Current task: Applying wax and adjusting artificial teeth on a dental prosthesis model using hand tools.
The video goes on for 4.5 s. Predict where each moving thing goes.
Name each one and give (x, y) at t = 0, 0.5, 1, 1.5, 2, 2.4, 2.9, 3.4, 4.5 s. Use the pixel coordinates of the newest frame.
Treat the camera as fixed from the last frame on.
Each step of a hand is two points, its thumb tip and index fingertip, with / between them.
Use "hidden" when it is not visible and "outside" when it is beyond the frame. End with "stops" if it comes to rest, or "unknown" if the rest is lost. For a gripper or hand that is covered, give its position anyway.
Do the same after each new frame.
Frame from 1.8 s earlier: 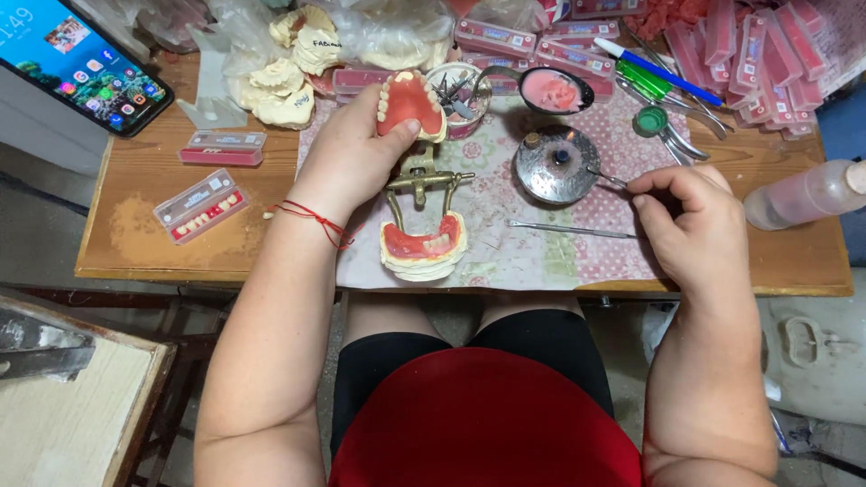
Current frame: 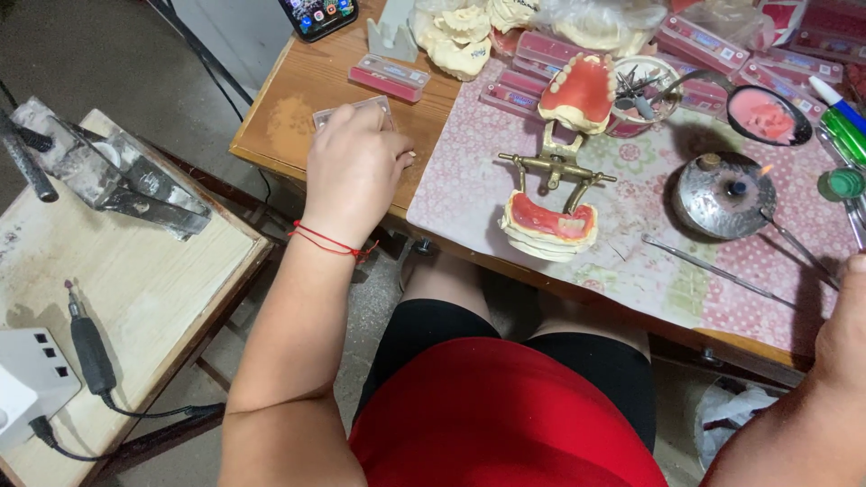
small artificial tooth: hidden hidden (617, 192) (598, 208) (584, 221) stops
left hand: (405, 159)/(406, 151) (556, 192)/(550, 181) (638, 186)/(617, 177) (517, 184)/(510, 184) (518, 190)/(516, 184) (519, 187)/(520, 183) (523, 229)/(532, 184) (558, 273)/(554, 189) (558, 273)/(553, 188)

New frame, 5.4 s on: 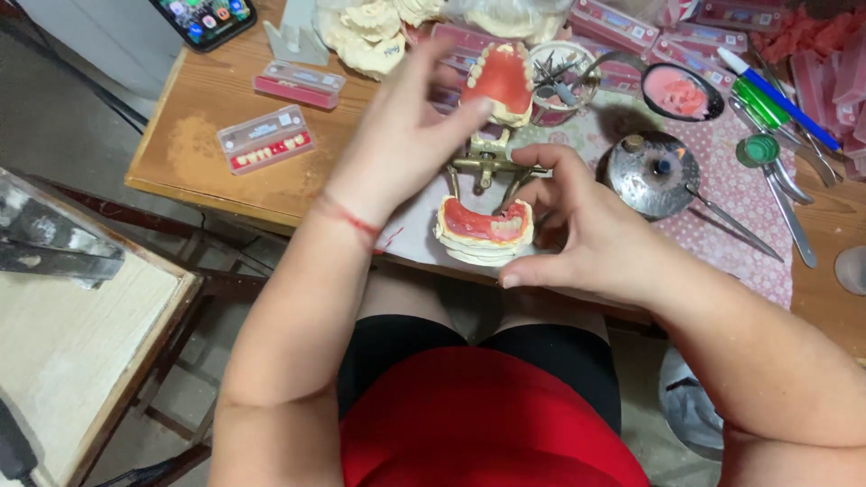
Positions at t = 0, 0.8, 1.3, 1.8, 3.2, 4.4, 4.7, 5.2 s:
brass articulator with denture casts: (489, 165) (493, 182) (497, 191) (498, 193) (485, 202) stops
left hand: (485, 108)/(455, 40) (474, 155)/(505, 109) (494, 283)/(511, 145) (517, 241)/(517, 161) (513, 272)/(473, 184) (513, 265)/(481, 180) (511, 259)/(483, 179) (513, 257)/(485, 176)
right hand: (506, 282)/(513, 168) (508, 260)/(528, 135) (507, 262)/(514, 139) (508, 262)/(512, 141) (513, 273)/(522, 230) (515, 266)/(520, 226) (516, 263)/(521, 225) (517, 258)/(521, 222)

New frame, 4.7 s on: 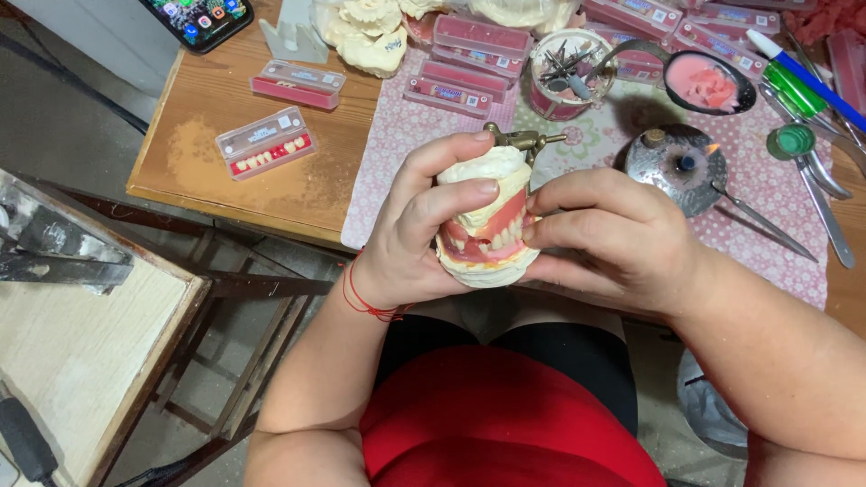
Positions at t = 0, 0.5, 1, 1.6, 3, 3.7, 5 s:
brass articulator with denture casts: (489, 210) (489, 208) (483, 202) (484, 200) (478, 195) (473, 197) (515, 182)
pointed metal wax knife: (765, 223) (765, 223) (765, 223) (765, 223) (765, 223) (745, 222) (765, 248)
left hand: (519, 272)/(488, 191) (522, 269)/(490, 188) (517, 258)/(489, 178) (519, 241)/(493, 170) (481, 277)/(484, 158) (494, 283)/(429, 158) (544, 267)/(464, 142)
right hand: (526, 276)/(530, 236) (526, 271)/(530, 233) (523, 260)/(527, 222) (525, 251)/(529, 215) (513, 247)/(552, 199) (764, 243)/(778, 243) (791, 209)/(755, 245)

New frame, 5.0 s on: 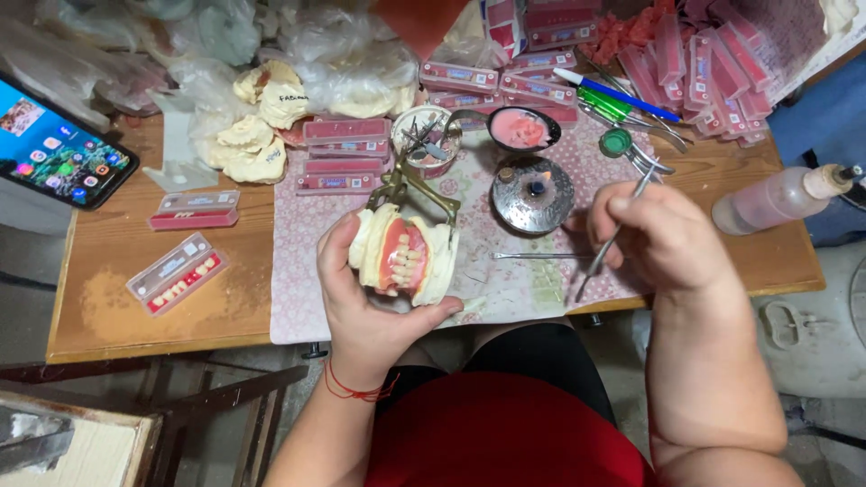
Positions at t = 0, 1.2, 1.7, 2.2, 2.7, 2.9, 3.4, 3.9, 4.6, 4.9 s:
brass articulator with denture casts: (405, 241) (403, 239) (372, 238) (336, 245) (120, 371) (46, 442) outside (295, 318) (367, 252) (385, 239)
round metal spirit burner: (530, 196) (520, 172) (513, 166) stops
pointed metal wax knife: (614, 233) (611, 155) (599, 183) (635, 238) (607, 211) (609, 221) stops
thin metal carver: (544, 256) (544, 256) (544, 256) (598, 203) (606, 197) (617, 201) stops
left hand: (454, 302)/(351, 223) (450, 300)/(345, 220) (427, 297)/(304, 228) (398, 302)/(260, 238) (239, 391)/outside (195, 448)/outside outside (364, 367)/(203, 322) (422, 316)/(295, 238) (439, 304)/(322, 221)
right hand: (614, 201)/(604, 233) (555, 175)/(587, 146) (548, 198)/(583, 177) (627, 215)/(627, 215) (633, 252)/(606, 250) (584, 272)/(563, 254) outside/(239, 449) (607, 324)/(658, 263) (765, 283)/(791, 313) (703, 259)/(704, 241)

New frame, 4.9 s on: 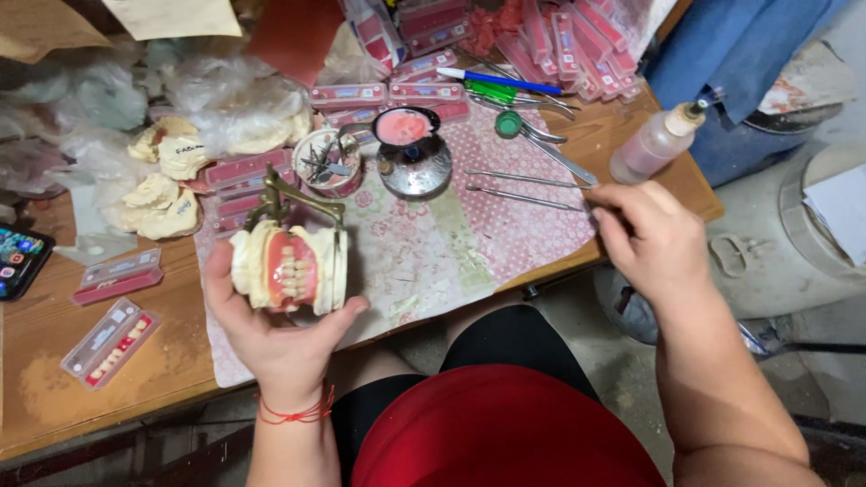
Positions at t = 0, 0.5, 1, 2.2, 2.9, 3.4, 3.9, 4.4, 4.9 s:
brass articulator with denture casts: (290, 257) (321, 252) (319, 251) (321, 248) (320, 249) (320, 247) (322, 251) (329, 263) (330, 265)
pointed metal wax knife: (525, 198) (525, 198) (525, 198) (525, 198) (525, 198) (525, 198) (525, 198) (500, 201) (505, 180)
left hand: (359, 306)/(221, 254) (379, 296)/(268, 241) (376, 294)/(267, 239) (378, 293)/(267, 238) (380, 294)/(268, 237) (379, 293)/(270, 236) (379, 294)/(270, 237) (385, 300)/(278, 244) (393, 311)/(276, 249)
right hand: (599, 210)/(596, 195) (517, 107)/(525, 88) (493, 46)/(492, 40) (461, 47)/(484, 35) (456, 26)/(465, 26) (395, 79)/(394, 77) (480, 17)/(452, 37) (520, 205)/(525, 198) (540, 199)/(512, 186)

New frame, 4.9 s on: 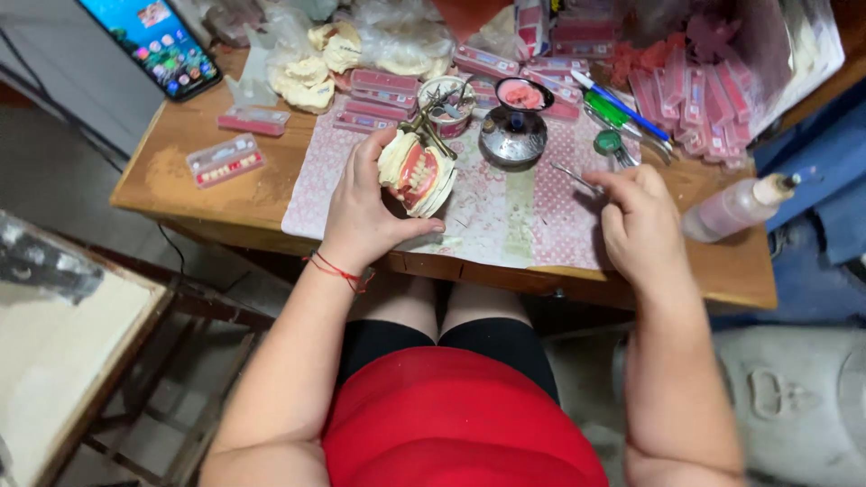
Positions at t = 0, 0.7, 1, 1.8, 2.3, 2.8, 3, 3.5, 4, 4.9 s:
pointed metal wax knife: (585, 183) (596, 188) (596, 176) (584, 140) (584, 141) (580, 136) (580, 136) (577, 134) (577, 137) (561, 119)
left hand: (445, 230)/(389, 132) (442, 243)/(390, 129) (434, 236)/(386, 123) (432, 229)/(389, 123) stops
right hand: (609, 203)/(590, 181) (588, 177)/(581, 168) (612, 161)/(587, 157) (586, 133)/(575, 130) (592, 138)/(579, 132) (593, 132)/(578, 130) (590, 132)/(576, 130) (585, 136)/(575, 131) (585, 136)/(574, 131) (575, 131)/(568, 121)

